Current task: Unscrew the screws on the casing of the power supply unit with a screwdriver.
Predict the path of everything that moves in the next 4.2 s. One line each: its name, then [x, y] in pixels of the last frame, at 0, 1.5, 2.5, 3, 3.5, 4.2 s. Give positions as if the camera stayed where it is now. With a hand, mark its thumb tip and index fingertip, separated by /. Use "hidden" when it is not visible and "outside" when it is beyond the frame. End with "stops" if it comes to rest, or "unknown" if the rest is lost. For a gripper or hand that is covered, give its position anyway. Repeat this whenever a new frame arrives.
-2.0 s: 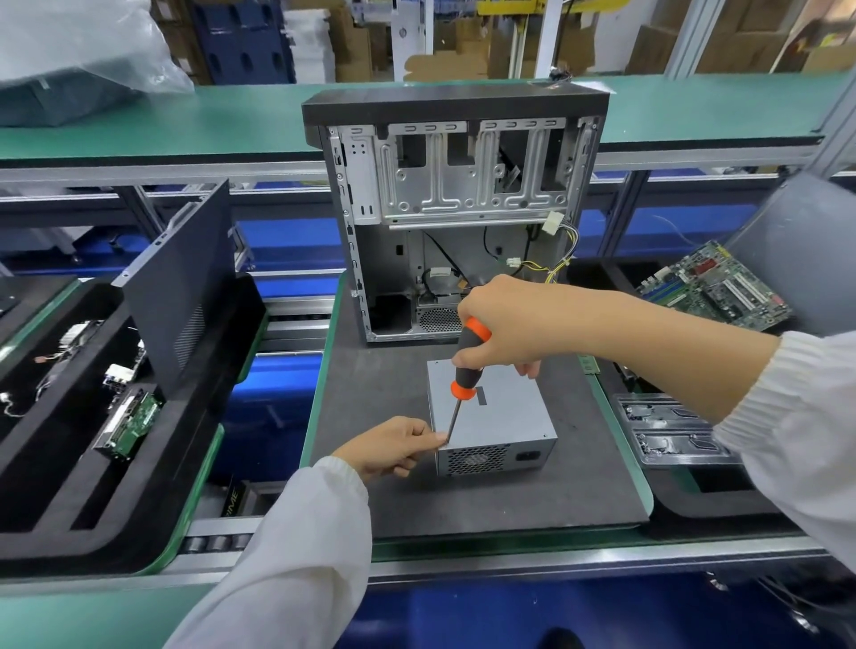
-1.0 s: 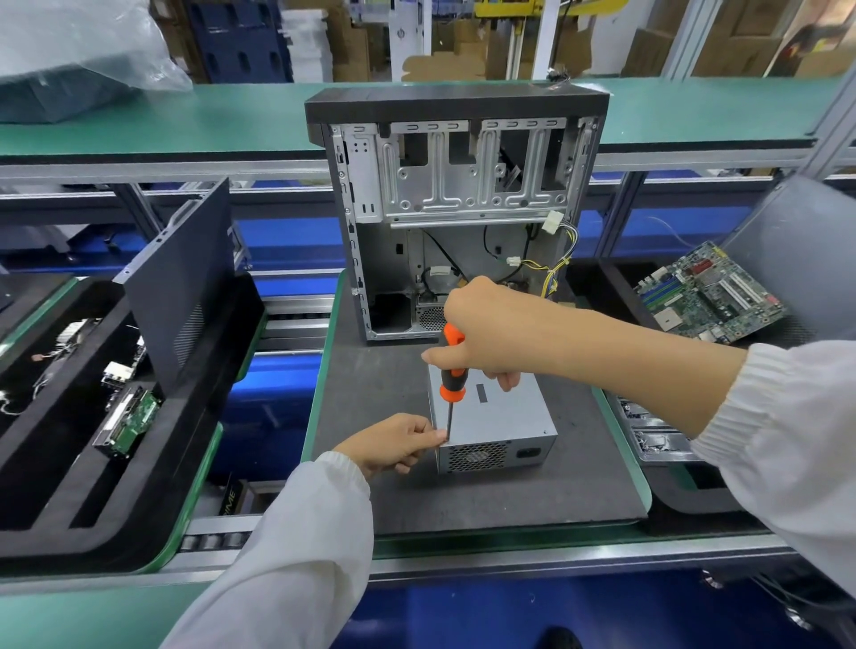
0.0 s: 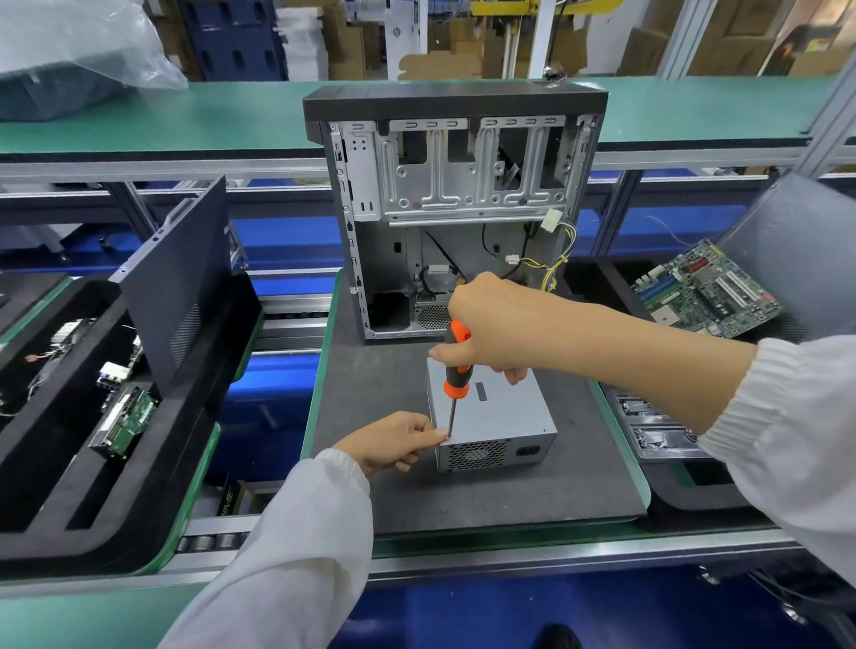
left hand: [448, 430]/[425, 445] [445, 431]/[430, 443] [467, 411]/[468, 407] [468, 404]/[469, 391] [465, 407]/[449, 411] [471, 405]/[441, 403]
right hand: [427, 344]/[473, 336] [445, 348]/[480, 331] [420, 329]/[479, 320] [426, 375]/[455, 342] [439, 387]/[442, 341] [422, 349]/[480, 338]

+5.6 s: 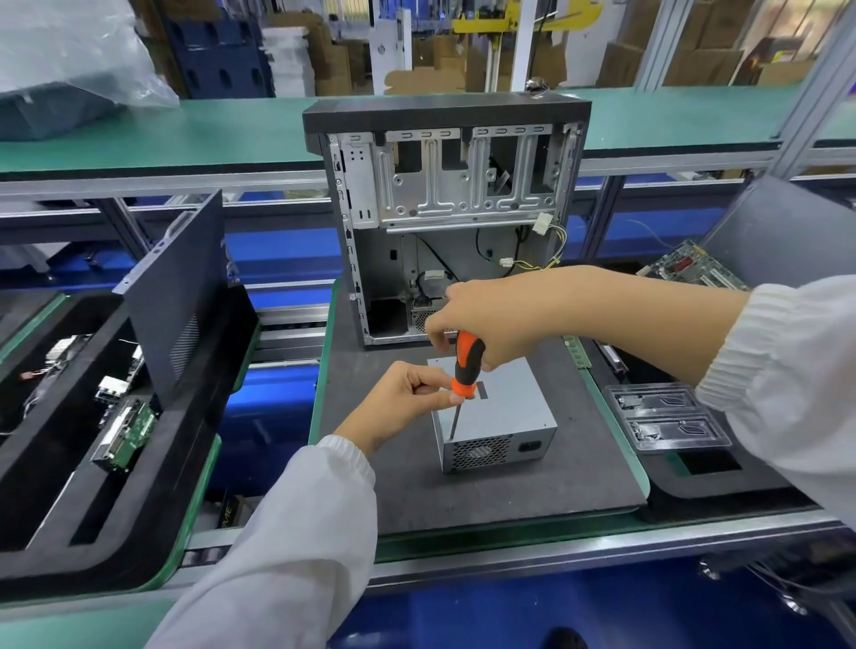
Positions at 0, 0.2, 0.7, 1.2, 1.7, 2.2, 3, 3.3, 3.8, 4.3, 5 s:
orange and black screwdriver: [464, 384] [466, 379] [464, 383] [460, 383] [459, 385] [447, 389] [456, 383] [456, 381] [451, 378] [454, 378] [460, 380]
right hand: [476, 366]/[446, 347] [451, 363]/[474, 349] [447, 360]/[468, 349] [440, 362]/[457, 347] [431, 363]/[470, 352] [448, 368]/[424, 375] [418, 348]/[474, 331] [471, 355]/[437, 354] [455, 369]/[422, 346] [434, 372]/[434, 327] [474, 353]/[437, 335]

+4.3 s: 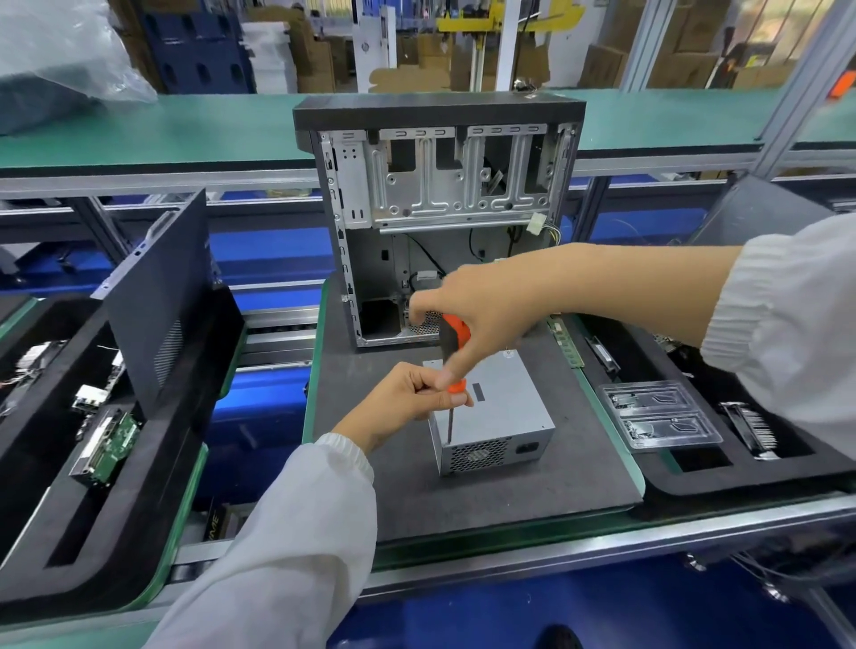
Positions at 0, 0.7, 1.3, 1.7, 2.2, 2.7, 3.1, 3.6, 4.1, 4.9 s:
orange and black screwdriver: [455, 383] [461, 385] [465, 388] [464, 377] [469, 357] [467, 374] [467, 379] [464, 380] stops
left hand: [471, 393]/[475, 394] [472, 397]/[474, 402] [479, 403]/[472, 408] [442, 439]/[450, 422] [454, 439]/[449, 437] [440, 428]/[444, 425] [448, 440]/[456, 432] [446, 439]/[458, 429] [446, 440]/[457, 430] [468, 403]/[477, 391]
right hand: [436, 378]/[434, 331] [476, 358]/[437, 339] [431, 353]/[493, 342] [476, 346]/[452, 354] [481, 323]/[453, 327] [476, 345]/[453, 344] [473, 350]/[452, 348] [469, 349]/[446, 348] [467, 349]/[444, 349] [425, 359]/[478, 336]

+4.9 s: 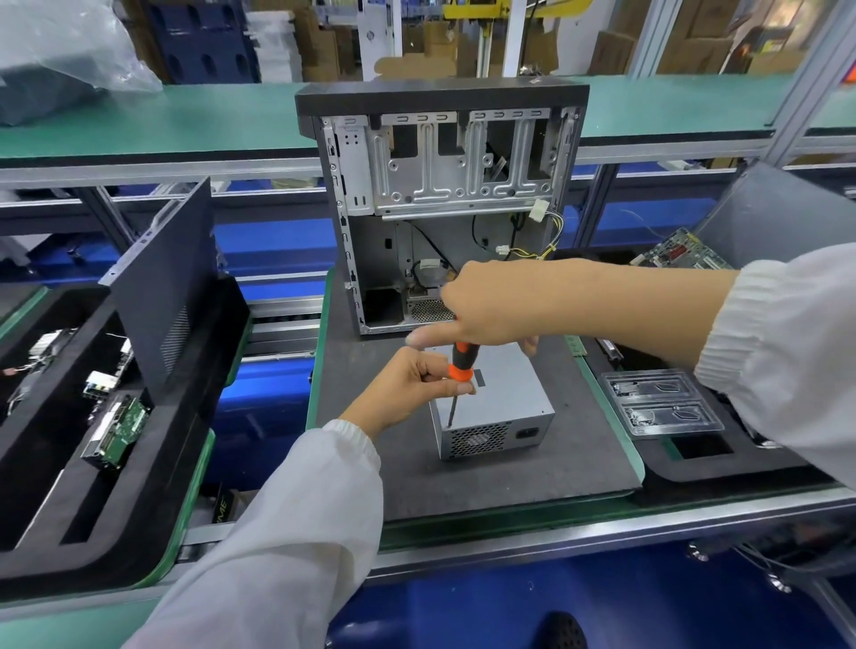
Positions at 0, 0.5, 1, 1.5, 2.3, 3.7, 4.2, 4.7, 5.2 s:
left hand: [468, 388]/[477, 376] [462, 387]/[472, 384] [459, 384]/[475, 374] [467, 384]/[480, 378] [474, 384]/[481, 384] [469, 383]/[472, 384] [478, 382]/[481, 381] [471, 386]/[461, 383] [475, 380]/[477, 378]
right hand: [425, 343]/[477, 320] [459, 340]/[433, 349] [461, 338]/[438, 337] [447, 345]/[456, 330] [488, 335]/[448, 334] [469, 343]/[430, 333] [458, 362]/[439, 313] [433, 358]/[476, 312] [436, 330]/[471, 310]

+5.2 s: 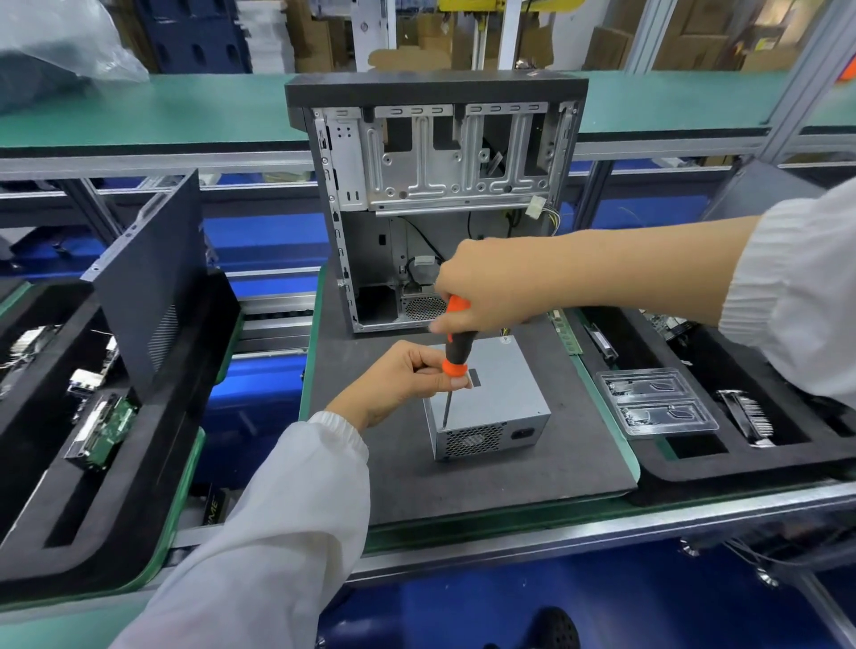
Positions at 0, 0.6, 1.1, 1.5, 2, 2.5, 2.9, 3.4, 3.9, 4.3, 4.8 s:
orange and black screwdriver: [455, 364] [457, 357] [456, 314] [494, 339] [543, 386] [537, 327] [527, 306] [467, 262] [467, 265] [465, 268] [445, 270]
gray metal power supply unit: [484, 397] [484, 397] [484, 397] [484, 397] [485, 390] [490, 382] [488, 367] stops
left hand: [472, 382]/[473, 378] [437, 428]/[443, 414] [430, 387]/[438, 403] [394, 420]/[413, 417] [446, 444]/[439, 407] [435, 362]/[404, 411] [439, 344]/[440, 334] [424, 343]/[448, 339] stops
right hand: [432, 330]/[468, 309] [443, 327]/[454, 313] [454, 275]/[469, 272] [514, 357]/[508, 357] [531, 408]/[537, 392] [518, 341]/[552, 360] [523, 304]/[527, 305] [464, 239]/[481, 234] [455, 237]/[472, 231] [451, 242]/[470, 234] [422, 251]/[456, 222]

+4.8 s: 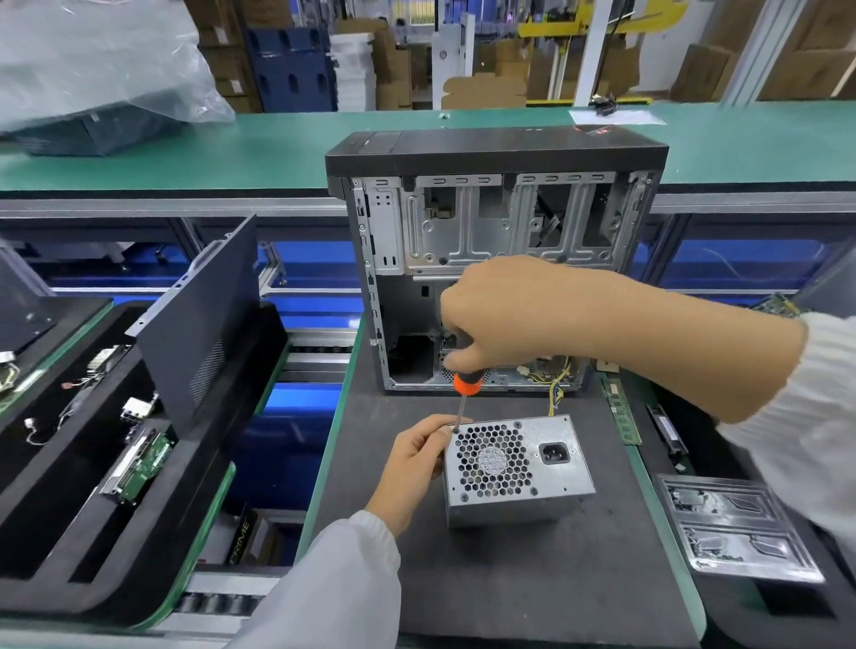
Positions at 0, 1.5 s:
left hand: [447, 430]/[474, 427] [462, 388]/[469, 382]
right hand: [444, 351]/[485, 326] [427, 362]/[452, 311]

